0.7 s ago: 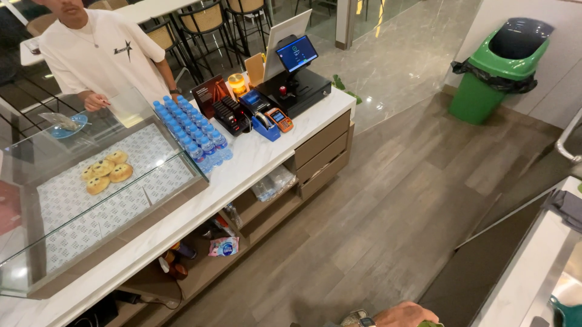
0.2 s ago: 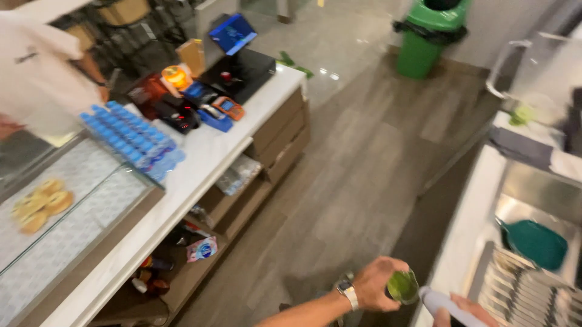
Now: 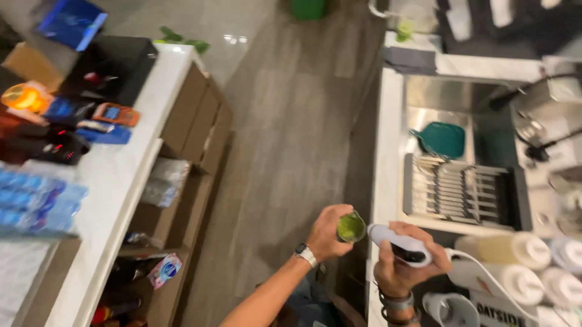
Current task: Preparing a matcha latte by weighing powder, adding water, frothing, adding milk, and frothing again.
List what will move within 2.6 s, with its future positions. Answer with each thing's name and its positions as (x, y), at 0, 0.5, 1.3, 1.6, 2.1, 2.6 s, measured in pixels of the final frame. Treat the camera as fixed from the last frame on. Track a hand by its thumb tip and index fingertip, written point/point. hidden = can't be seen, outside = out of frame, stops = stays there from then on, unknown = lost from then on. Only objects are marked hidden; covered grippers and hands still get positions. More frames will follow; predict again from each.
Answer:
small cup of green matcha: (350, 228) (373, 231) (426, 236) (426, 242) (430, 251) (437, 259)
white and black handheld electric frother: (400, 246) (422, 257) (472, 261) (468, 263) (481, 275) outside
left hand: (349, 238)/(350, 210) (373, 243)/(380, 216) (416, 245)/(444, 230) (415, 248)/(446, 237) (417, 255)/(449, 248) (421, 266)/(451, 250)
right hand: (390, 240)/(427, 246) (405, 243)/(445, 259) (463, 249)/(494, 275) (461, 250)/(488, 280) (474, 261)/(502, 298) outside

